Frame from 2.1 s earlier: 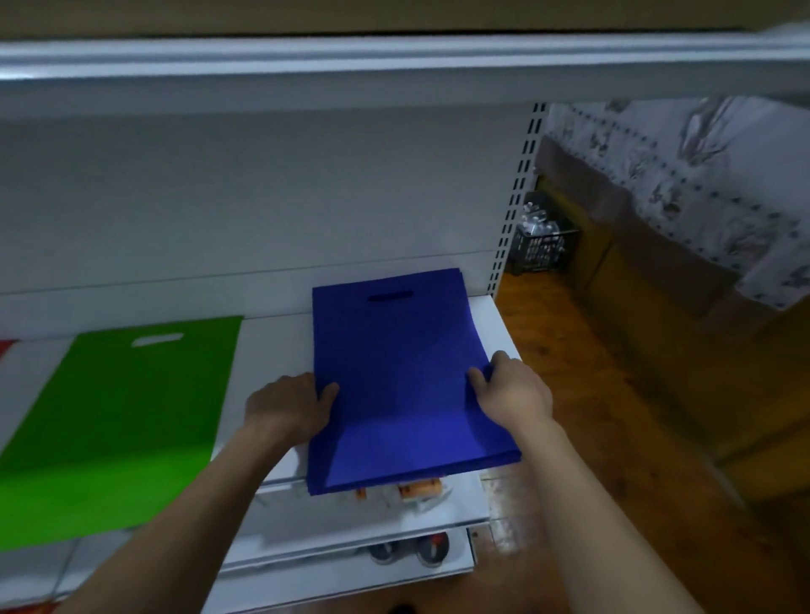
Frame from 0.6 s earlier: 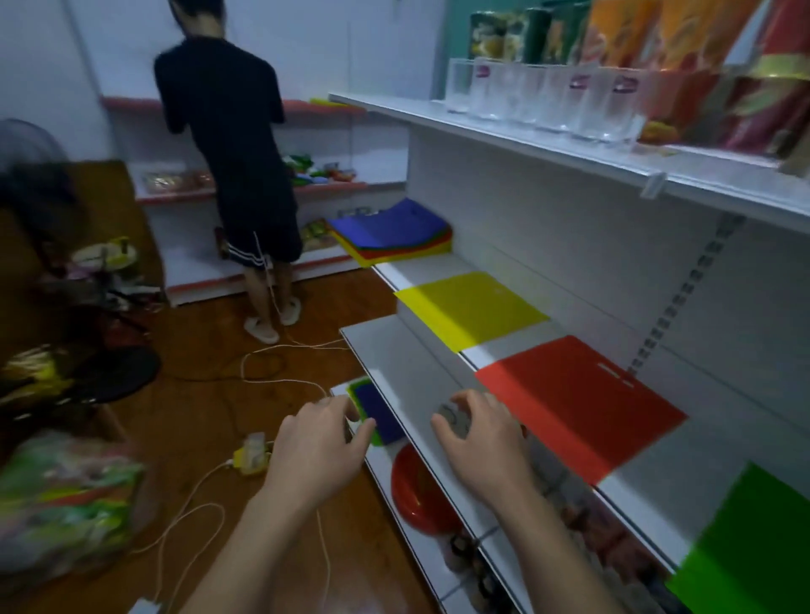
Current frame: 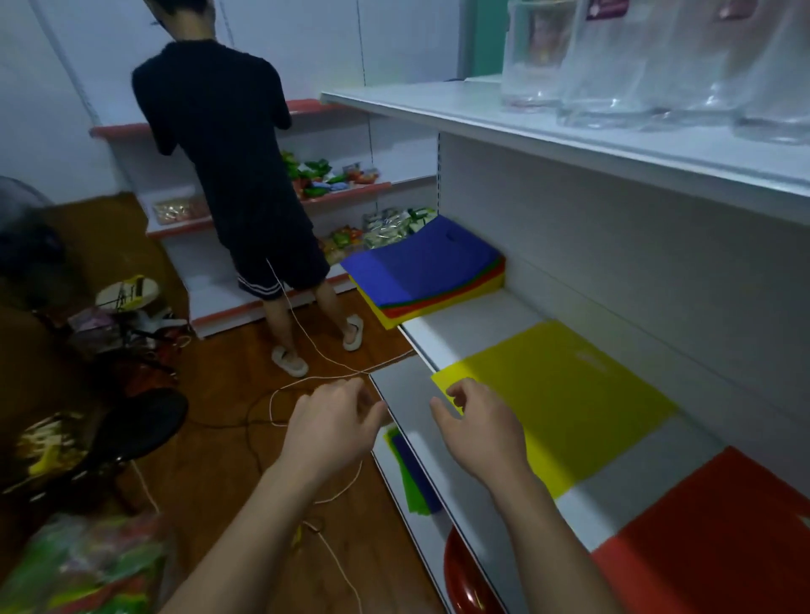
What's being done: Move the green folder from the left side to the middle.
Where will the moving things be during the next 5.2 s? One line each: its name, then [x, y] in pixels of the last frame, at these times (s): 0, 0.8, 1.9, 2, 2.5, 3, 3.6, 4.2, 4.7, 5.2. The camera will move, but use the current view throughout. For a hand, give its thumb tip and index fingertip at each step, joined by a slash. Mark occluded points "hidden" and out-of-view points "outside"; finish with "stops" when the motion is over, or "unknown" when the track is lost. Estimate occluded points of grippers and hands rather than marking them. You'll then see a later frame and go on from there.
blue bag-like folder with handle slot: [421, 261] [421, 261] [418, 280] [417, 277] [467, 332] outside hidden hidden hidden hidden
left hand: [392, 398]/[376, 402] [394, 267]/[383, 270] [404, 260]/[391, 268] [404, 257]/[392, 265] [443, 283]/[430, 293] [566, 522]/[537, 506] outside unknown
right hand: [434, 392]/[446, 389] [431, 290]/[441, 309] [448, 286]/[443, 306] [451, 285]/[443, 303] [513, 365]/[493, 387] outside unknown

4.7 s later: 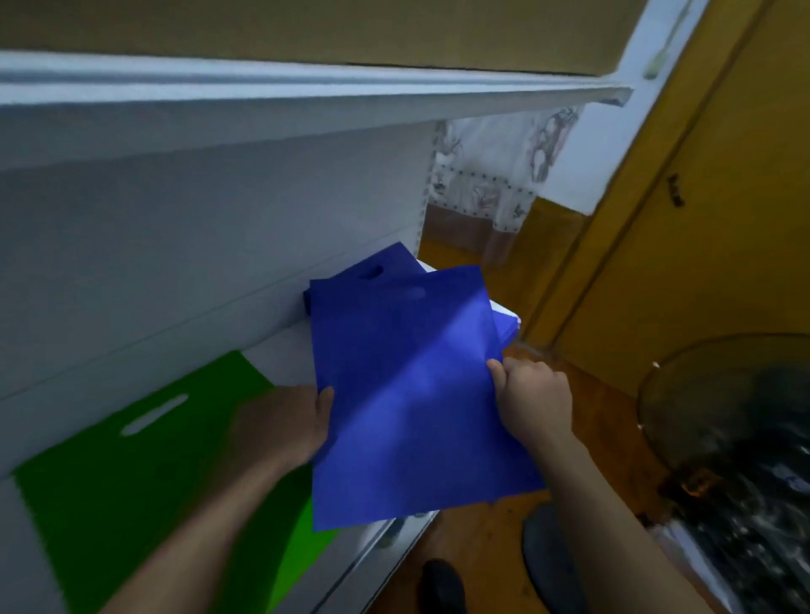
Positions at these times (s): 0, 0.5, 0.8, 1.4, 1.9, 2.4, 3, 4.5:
blue bag-like folder with handle slot: [411, 395] [418, 322] [423, 328] [402, 325] stops
left hand: [331, 382]/[306, 417] [378, 336]/[357, 367] [381, 337]/[372, 367] [348, 349]/[337, 380] outside unknown
right hand: [492, 355]/[504, 387] [442, 269]/[452, 280] [438, 287]/[448, 289] [408, 287]/[409, 269] outside unknown

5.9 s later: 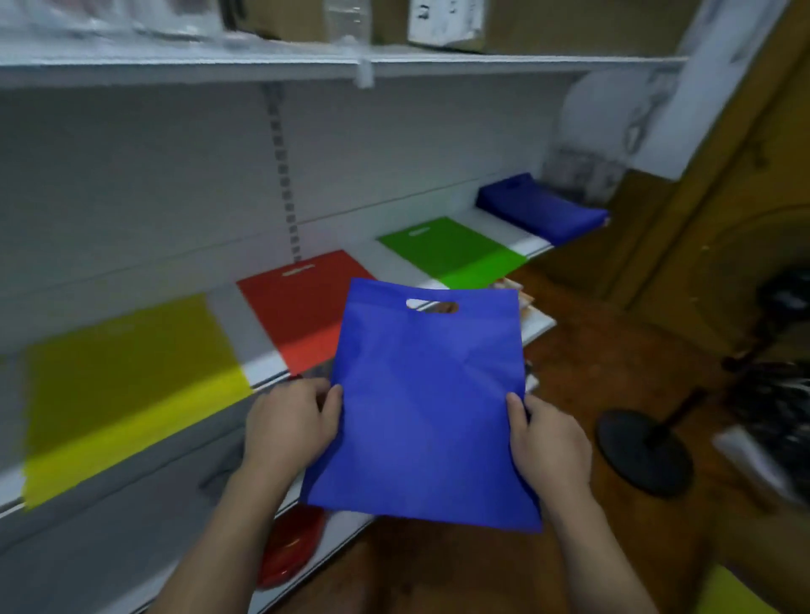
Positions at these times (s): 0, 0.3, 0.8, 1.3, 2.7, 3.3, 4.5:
blue bag-like folder with handle slot: [428, 405] [512, 405] [573, 319] [556, 263] [506, 259] [521, 204] [521, 204]
left hand: [340, 381]/[327, 403] [446, 359]/[435, 374] [525, 266]/[514, 282] [523, 216]/[511, 230] [526, 213]/[521, 229] [489, 243]/[479, 252] [154, 514]/[127, 544]
right hand: [512, 388]/[516, 425] [618, 404]/[623, 444] [661, 291]/[665, 318] [623, 218]/[628, 236] [559, 196]/[562, 203] [508, 222]/[496, 220] [183, 434]/[162, 425]

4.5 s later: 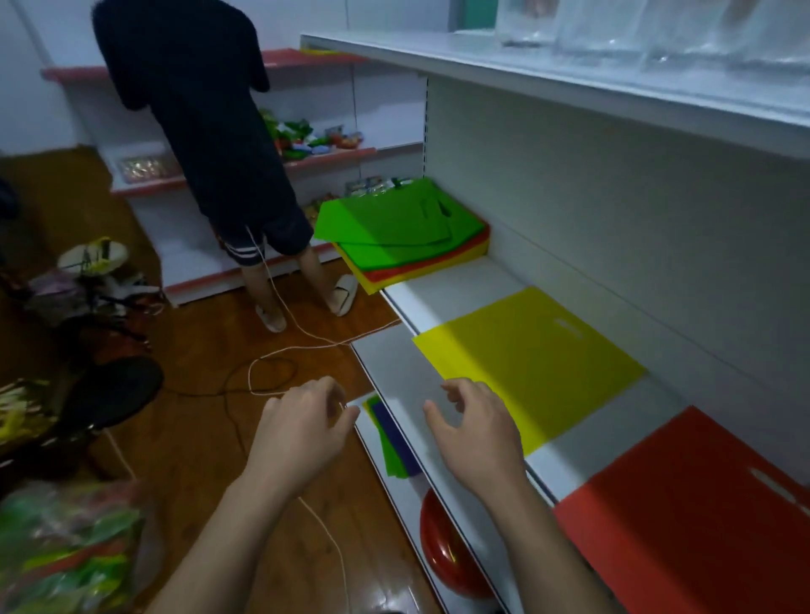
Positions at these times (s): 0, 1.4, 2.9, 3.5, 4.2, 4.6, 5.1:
green bag-like folder with handle slot: [383, 218] [404, 264] [458, 334] outside hidden outside outside
left hand: [362, 399]/[349, 391] [353, 194]/[346, 184] [412, 255]/[394, 264] outside outside outside outside
right hand: [426, 399]/[440, 383] [381, 225]/[402, 249] [480, 329]/[478, 359] unknown

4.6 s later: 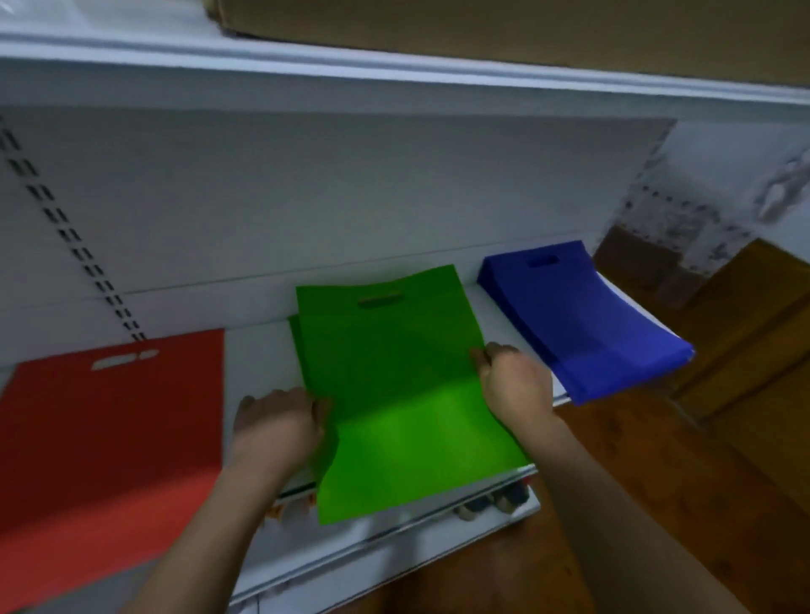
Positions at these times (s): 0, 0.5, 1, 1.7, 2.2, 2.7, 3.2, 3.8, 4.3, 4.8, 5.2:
green bag-like folder with handle slot: [402, 390] [396, 388] [396, 381] [400, 351] stops
left hand: [323, 407]/[290, 441] [350, 401]/[309, 411] [347, 388]/[310, 402] outside unknown
right hand: [477, 346]/[492, 368] [449, 344]/[464, 341] [448, 341]/[463, 339] [84, 578]/[106, 507] outside outside outside outside outside outside outside

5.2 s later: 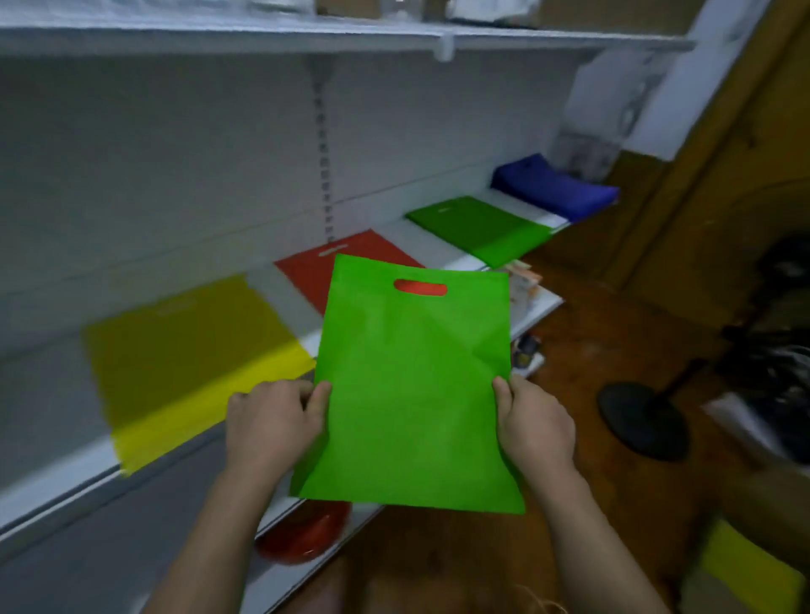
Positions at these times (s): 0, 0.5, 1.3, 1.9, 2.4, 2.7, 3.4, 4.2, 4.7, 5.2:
green bag-like folder with handle slot: [413, 384] [547, 334] [491, 216] [497, 221] [510, 209] [510, 209] hidden hidden hidden hidden
left hand: [329, 381]/[312, 406] [477, 317]/[460, 334] [454, 234]/[451, 248] [456, 235]/[447, 247] [467, 233]/[459, 251] [438, 243]/[434, 255] [282, 473]/[253, 514] outside outside outside
right hand: [499, 374]/[506, 398] [625, 341]/[631, 364] [518, 199]/[526, 212] [505, 205]/[507, 205] [497, 194]/[498, 191] [451, 217]/[440, 205] [296, 395]/[265, 377] outside outside outside

